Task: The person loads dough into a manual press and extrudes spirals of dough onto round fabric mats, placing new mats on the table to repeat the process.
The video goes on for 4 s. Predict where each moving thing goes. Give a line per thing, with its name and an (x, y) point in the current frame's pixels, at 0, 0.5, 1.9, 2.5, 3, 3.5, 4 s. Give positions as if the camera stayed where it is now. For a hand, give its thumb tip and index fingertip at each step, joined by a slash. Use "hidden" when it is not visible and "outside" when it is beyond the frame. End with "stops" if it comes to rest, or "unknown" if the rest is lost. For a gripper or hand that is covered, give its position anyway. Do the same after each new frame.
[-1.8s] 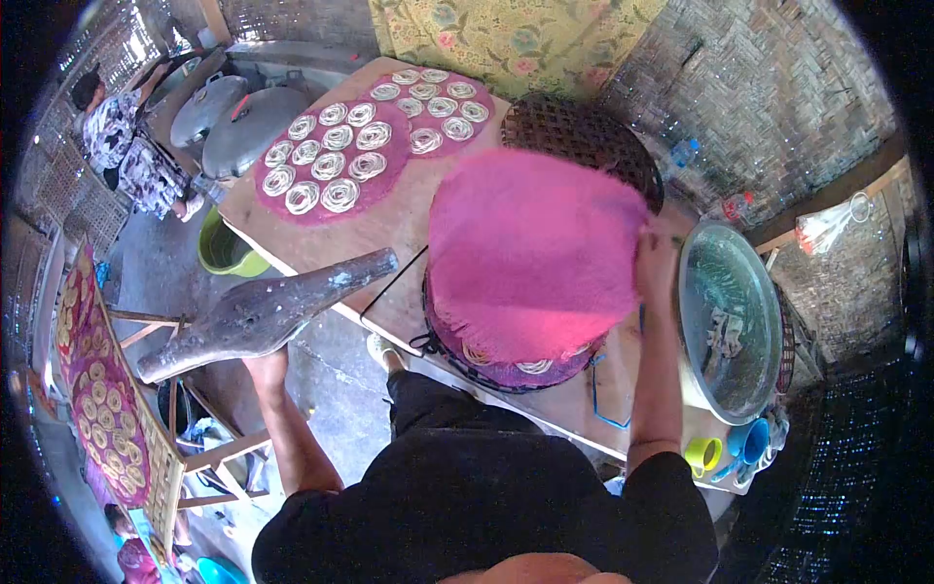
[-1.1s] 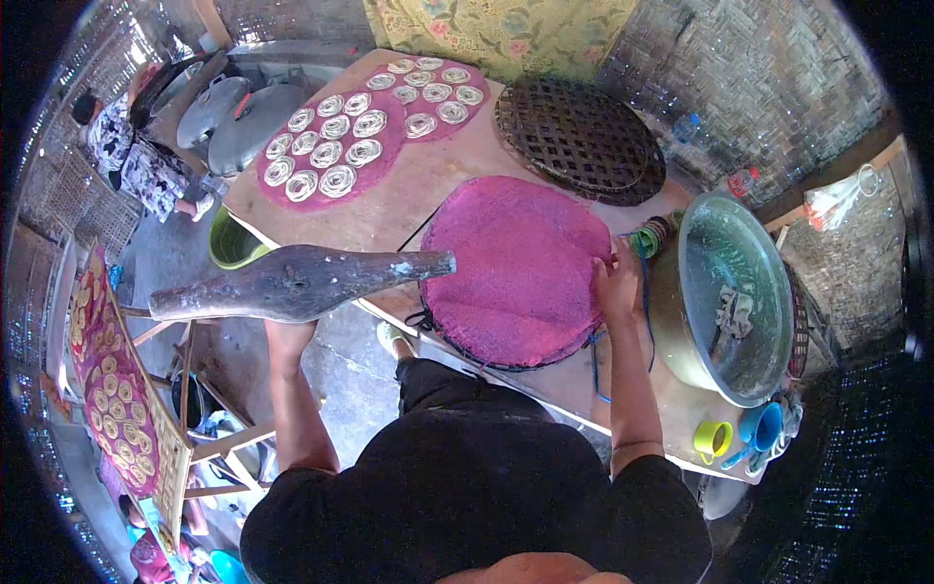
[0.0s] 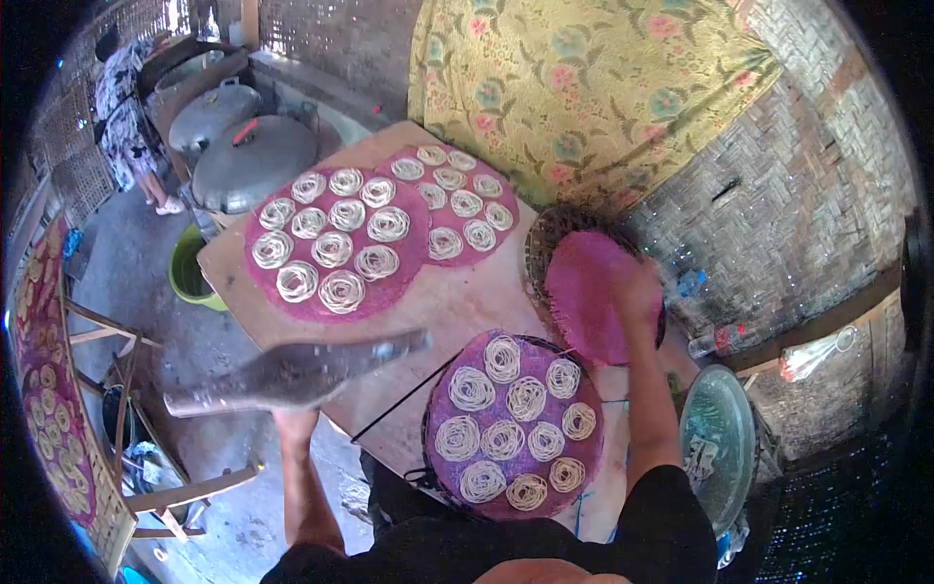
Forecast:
wooden press half with brass barrel: (296, 394) (300, 218) (253, 226) (255, 222) (248, 220) (255, 222) (245, 283)
wooden press half with plunger: (296, 372) (291, 185) (227, 206) (231, 200) (227, 196) (230, 201) (218, 253)
round pink mesh mat: (595, 295) (613, 284) (613, 284) (613, 284) hidden hidden hidden
large magenta mesh mat: hidden hidden (611, 199) (615, 280) (620, 295) stops
round red mesh mat: hidden hidden (534, 219) (534, 219) (536, 209) (590, 168) (685, 339)
dark woven bamboo tray: (584, 270) (582, 279) (574, 303) stops
left hand: (314, 378)/(305, 362) (319, 201)/(304, 190) (259, 218)/(249, 211) (254, 213)/(245, 205) (246, 211)/(245, 206) (254, 216)/(241, 206) (246, 275)/(241, 258)
right hand: (615, 274)/(623, 267) (552, 281)/(553, 270) (673, 178)/(668, 181) (679, 285)/(685, 286) (524, 226)/(529, 226) (643, 181)/(640, 179) (693, 310)/(695, 288)

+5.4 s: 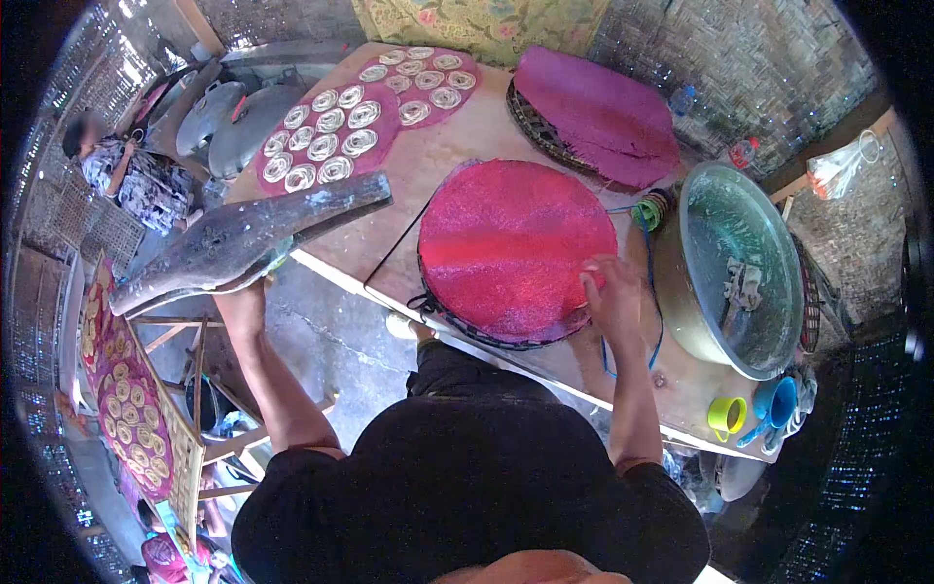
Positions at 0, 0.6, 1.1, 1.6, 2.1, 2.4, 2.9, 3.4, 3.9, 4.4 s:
wooden press half with brass barrel: (248, 269) (257, 257) (255, 265) (292, 272) (434, 267) (429, 221) (414, 208) (412, 213) (474, 195) (480, 182)
wooden press half with plunger: (238, 241) (250, 229) (247, 236) (293, 239) (469, 222) (451, 192) (422, 185) (423, 192) (483, 176) (491, 162)
left hand: (256, 255)/(250, 248) (270, 248)/(262, 240) (270, 255)/(264, 247) (319, 262)/(307, 243) (366, 265)/(408, 175) (302, 103)/(340, 115) (323, 137)/(336, 151) (318, 134)/(330, 153) (384, 125)/(425, 134) (460, 187)/(477, 219)
right hand: (583, 278)/(586, 268) (563, 328)/(561, 310) (573, 329)/(571, 314) (489, 311)/(492, 276) (551, 323)/(523, 333) (527, 194)/(496, 267) (466, 183)/(491, 238) (472, 186)/(505, 239) (532, 184)/(548, 236) (537, 172)/(546, 223)

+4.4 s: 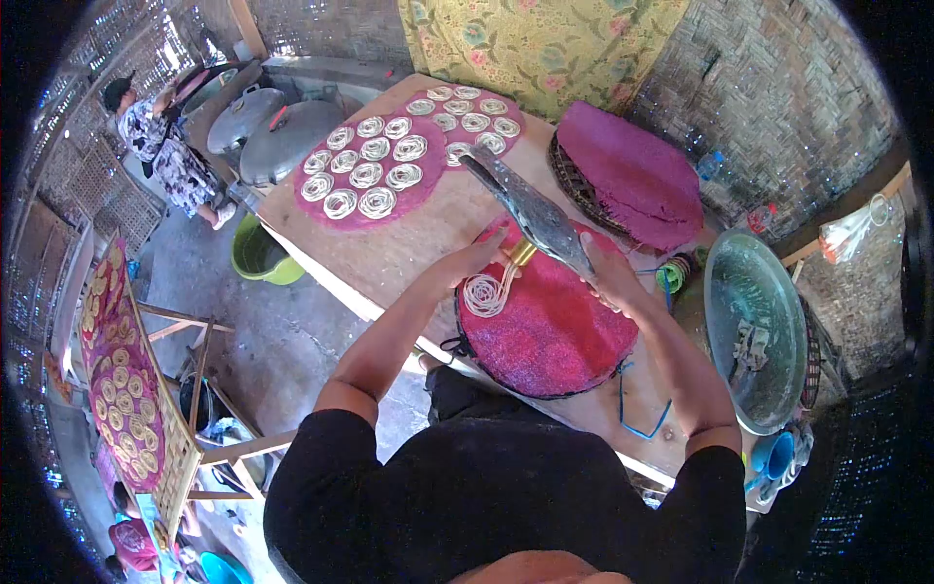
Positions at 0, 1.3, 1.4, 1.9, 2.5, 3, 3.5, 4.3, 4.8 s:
wooden press half with brass barrel: (533, 238) (605, 258) (607, 260) (576, 280) (669, 313) (630, 242) (531, 25) (727, 298) (732, 293)
wooden press half with plunger: (546, 220) (627, 246) (628, 248) (598, 264) (734, 397) (827, 369) (648, 187) (707, 392) (702, 390)
wooden dough spatula: (741, 365) (741, 365) (741, 365) (741, 365) (741, 365) (740, 369) (738, 374) (774, 353) (749, 353)
left hand: (510, 240)/(520, 271) (482, 278)/(485, 267) (485, 279)/(487, 268) (553, 313)/(558, 275) (657, 411)/(681, 391) (645, 275)/(659, 253) (555, 52)/(579, 46) (736, 313)/(731, 308) (741, 309)/(734, 305)
right hand: (588, 236)/(589, 284) (664, 291)/(638, 308) (667, 292)/(641, 306) (640, 325)/(626, 337) (686, 444)/(690, 380) (882, 329)/(896, 310) (769, 323)/(771, 328) (788, 367)/(788, 367) (768, 368)/(767, 366)

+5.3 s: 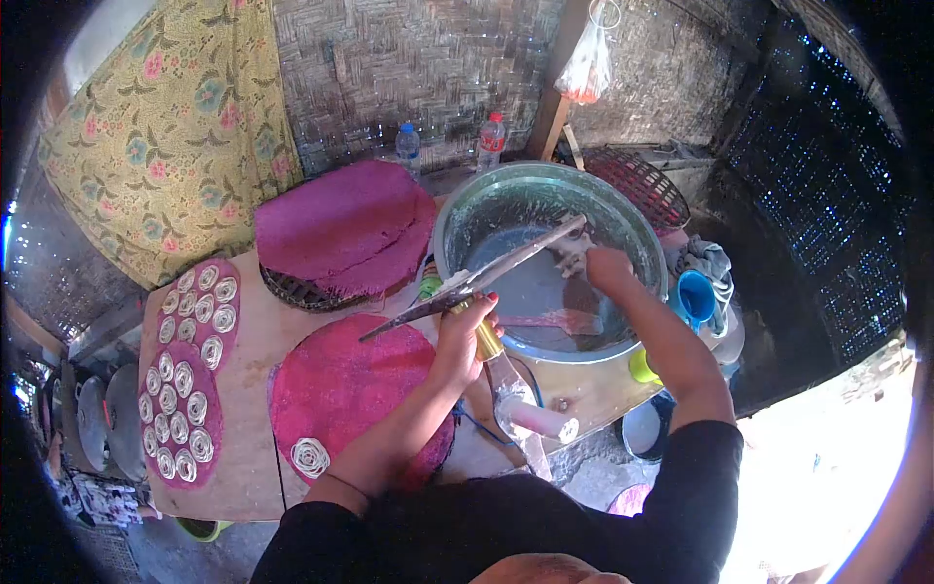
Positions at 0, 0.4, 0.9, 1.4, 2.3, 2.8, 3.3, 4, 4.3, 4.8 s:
wooden press half with brass barrel: (470, 292) (469, 291) (471, 289) (472, 290) (473, 286) (243, 243) (285, 331) (287, 359) (194, 341) (298, 354)
wooden press half with plunger: (515, 409) (514, 408) (514, 406) (516, 406) (516, 409) (284, 370) (242, 393) (201, 414) (233, 439) (206, 410)
wooden dough spatula: (578, 254) (568, 251) (589, 217) (575, 237) (587, 236) (600, 211) (366, 325) (349, 370) (327, 350) (356, 396)
lump of white dough: (569, 251) (560, 251) (580, 233) (571, 249) (576, 244) (542, 187) (323, 328) (308, 364) (218, 304) (319, 361)
left hand: (490, 298)/(483, 299) (493, 295)/(487, 299) (495, 295)/(488, 296) (494, 292)/(488, 296) (496, 289)/(491, 295) (301, 254)/(286, 236) (315, 335)/(297, 306) (295, 354)/(276, 325) (231, 331)/(225, 305) (297, 337)/(290, 313)
right hand: (593, 270)/(594, 268) (586, 255)/(587, 256) (608, 229)/(610, 231) (597, 238)/(598, 238) (614, 236)/(614, 231) (663, 265)/(639, 242) (453, 347)/(393, 320) (406, 392)/(341, 366) (457, 380)/(391, 346) (423, 390)/(364, 375)

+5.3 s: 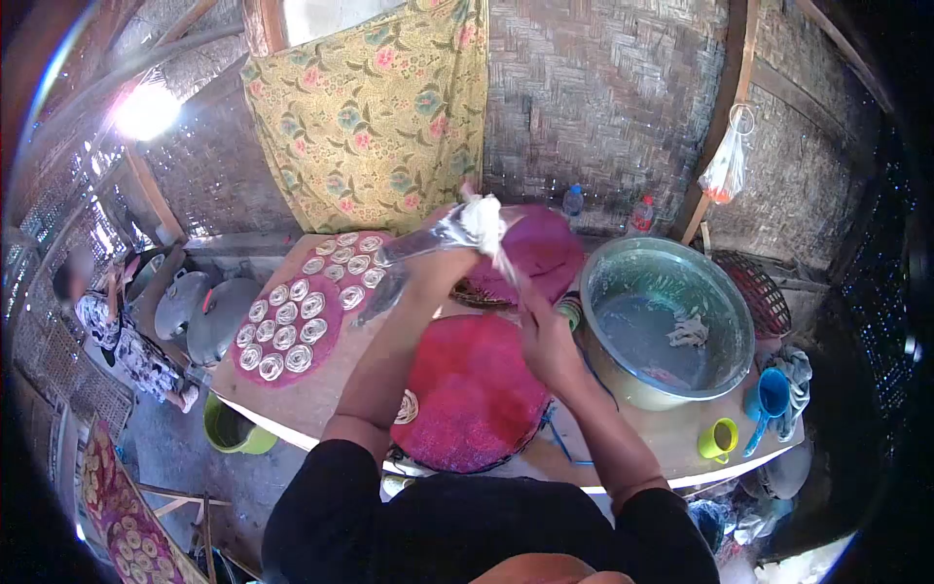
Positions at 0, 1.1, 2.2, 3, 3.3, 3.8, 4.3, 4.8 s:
wooden press half with brass barrel: (460, 234) (362, 228) (437, 390) (391, 332) (386, 338) (378, 328) (388, 337) (377, 318)
wooden press half with plunger: (385, 296) (424, 303) (444, 359) (405, 295) (390, 314) (381, 305) (390, 317) (385, 295)
wooden dough spatula: (508, 272) (696, 321) (564, 343) hidden hidden hidden hidden hidden
left hand: (491, 231)/(486, 219) (381, 237)/(380, 217) (460, 421)/(463, 394) (312, 268)/(339, 255) (318, 294)/(333, 288) (302, 288)/(316, 282) (316, 298)/(328, 294) (305, 266)/(322, 266)
right hand: (534, 300)/(533, 265) (690, 313)/(694, 304) (447, 412)/(448, 319) (442, 290)/(442, 349) (405, 310)/(428, 340) (396, 301)/(425, 332) (407, 315)/(434, 341) (414, 290)/(426, 327)

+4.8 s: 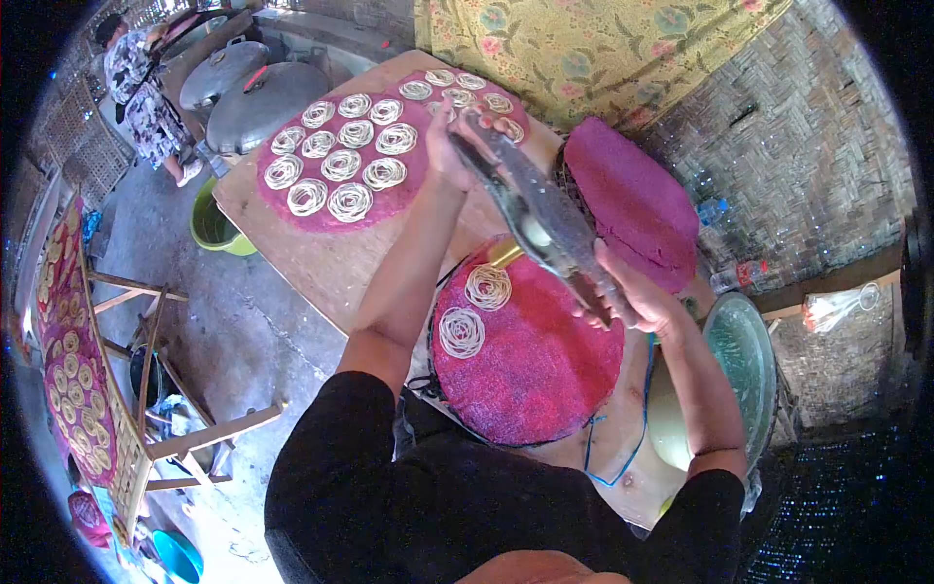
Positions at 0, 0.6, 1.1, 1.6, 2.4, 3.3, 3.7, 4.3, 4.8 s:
wooden press half with brass barrel: (525, 241) (559, 243) (560, 245) (544, 226) (610, 257) (581, 250) (630, 241) (613, 464) (686, 391)
wooden press half with plunger: (555, 219) (577, 220) (576, 225) (559, 211) (624, 243) (592, 235) (654, 222) (626, 443) (764, 447)
left hand: (445, 100)/(475, 117) (489, 124)/(502, 133) (488, 131)/(501, 141) (477, 108)/(493, 123) (543, 138)/(555, 156) (520, 143)/(529, 160) (589, 133)/(608, 150) (602, 470)/(622, 450) (676, 429)/(681, 408)
right hand: (602, 246)/(577, 290) (620, 240)/(615, 293) (620, 244)/(619, 293) (602, 236)/(588, 275) (660, 259)/(658, 308) (621, 253)/(620, 289) (696, 263)/(666, 310) (677, 411)/(669, 384) (794, 381)/(833, 349)

